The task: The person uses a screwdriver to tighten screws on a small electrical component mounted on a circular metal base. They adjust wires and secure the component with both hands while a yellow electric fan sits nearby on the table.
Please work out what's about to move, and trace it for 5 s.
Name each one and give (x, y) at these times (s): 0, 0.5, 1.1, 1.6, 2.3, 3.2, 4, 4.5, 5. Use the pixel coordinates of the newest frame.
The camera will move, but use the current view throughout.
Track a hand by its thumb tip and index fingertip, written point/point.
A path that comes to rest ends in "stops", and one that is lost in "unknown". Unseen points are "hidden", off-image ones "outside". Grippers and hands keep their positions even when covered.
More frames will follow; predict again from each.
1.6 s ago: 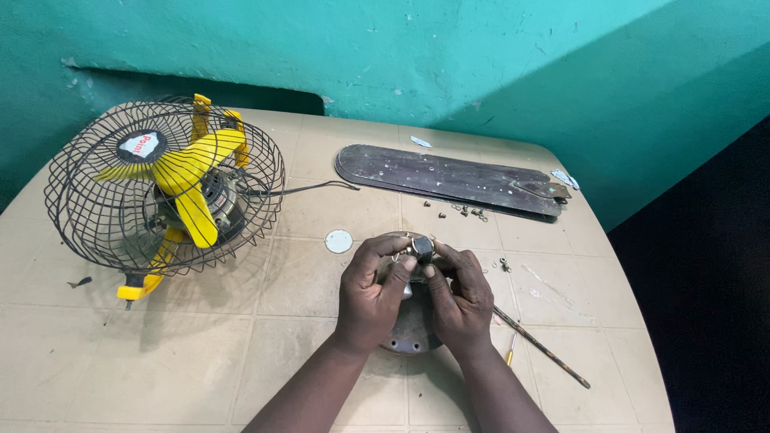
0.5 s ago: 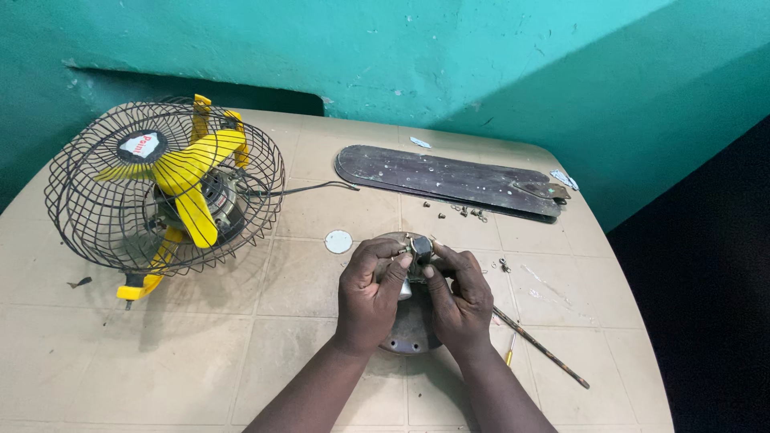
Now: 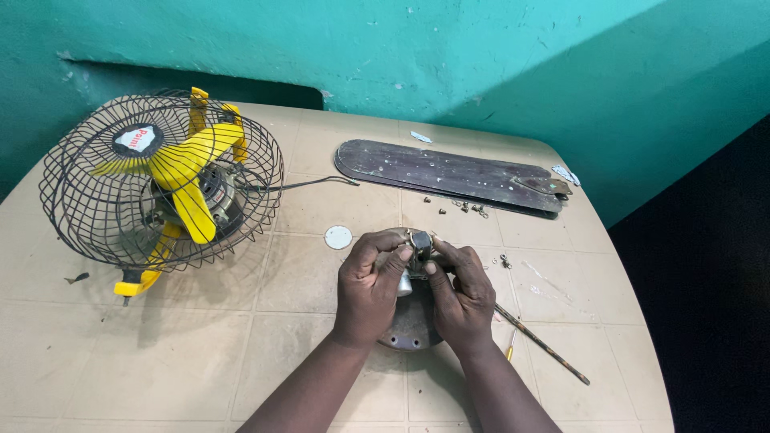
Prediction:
right hand: (427, 267)/(433, 242) (427, 267)/(433, 242) (428, 265)/(433, 242) (430, 267)/(436, 240) (549, 230)/(547, 224) (494, 243)/(495, 241) (420, 267)/(420, 271) (421, 264)/(419, 271) (418, 266)/(416, 277)

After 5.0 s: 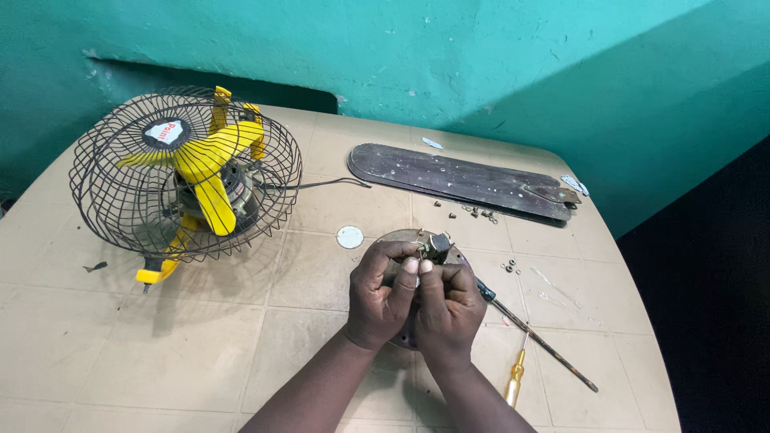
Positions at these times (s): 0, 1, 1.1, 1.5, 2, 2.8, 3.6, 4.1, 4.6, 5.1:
left hand: (414, 261)/(414, 249) (408, 250)/(406, 232) (408, 251)/(405, 231) (405, 251)/(406, 233) (408, 255)/(411, 231) (411, 249)/(419, 239) (414, 239)/(420, 237) (412, 244)/(424, 237) (414, 246)/(420, 238) (411, 240)/(418, 230)
right hand: (427, 267)/(425, 278) (426, 261)/(450, 225) (427, 259)/(446, 227) (429, 255)/(446, 232) stops

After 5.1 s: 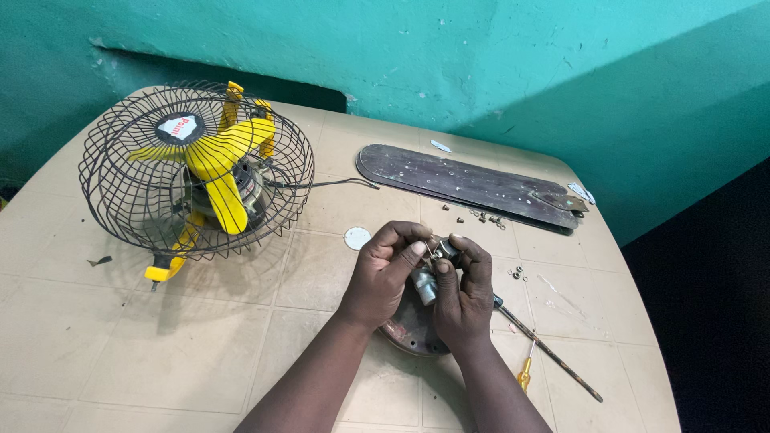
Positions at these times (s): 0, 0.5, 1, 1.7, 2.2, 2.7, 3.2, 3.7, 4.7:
left hand: (421, 244)/(428, 235) (417, 246)/(424, 234) (428, 253)/(436, 244) (425, 252)/(434, 245) (426, 250)/(435, 248) (429, 253)/(437, 244) (428, 250)/(436, 247) (425, 255)/(441, 260) (420, 243)/(432, 252)

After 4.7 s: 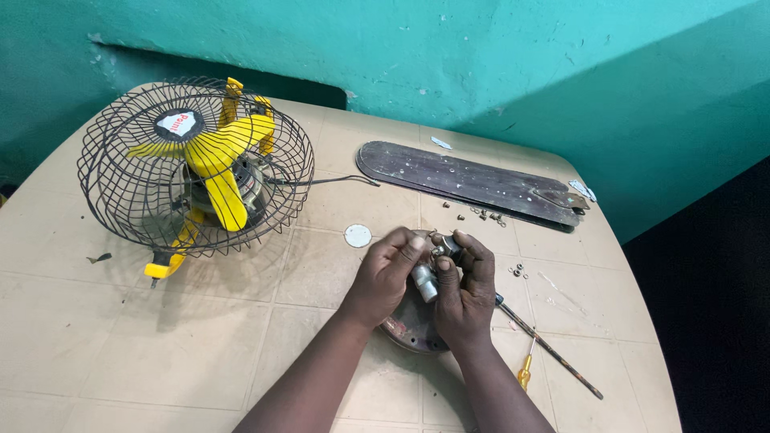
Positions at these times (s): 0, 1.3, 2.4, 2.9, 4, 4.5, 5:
left hand: (420, 240)/(432, 250) (449, 295)/(425, 264) (446, 281)/(431, 264) (447, 276)/(428, 264) (447, 277)/(422, 261) (435, 277)/(419, 253) (441, 275)/(423, 258)
right hand: (444, 263)/(455, 239) (459, 266)/(457, 263) (446, 274)/(442, 263) (449, 269)/(445, 258) (495, 257)/(495, 255) (460, 271)/(463, 268) (538, 276)/(537, 271)

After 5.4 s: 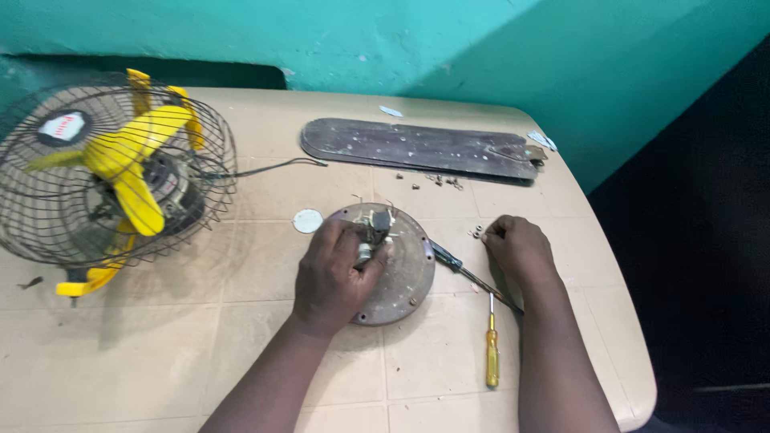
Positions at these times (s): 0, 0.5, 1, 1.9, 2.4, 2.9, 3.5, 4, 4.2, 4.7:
left hand: (387, 251)/(365, 235) (380, 253)/(365, 236) (381, 251)/(367, 238) (382, 251)/(367, 238) (382, 252)/(367, 238) (382, 251)/(368, 238) (373, 242)/(364, 237) stops
right hand: (482, 237)/(489, 237) (449, 228)/(445, 227) (408, 242)/(405, 237) (397, 251)/(398, 234) (410, 245)/(412, 225) (392, 245)/(392, 234) (482, 212)/(486, 208) (472, 233)/(474, 232) (469, 224)/(472, 221) (408, 247)/(404, 239)

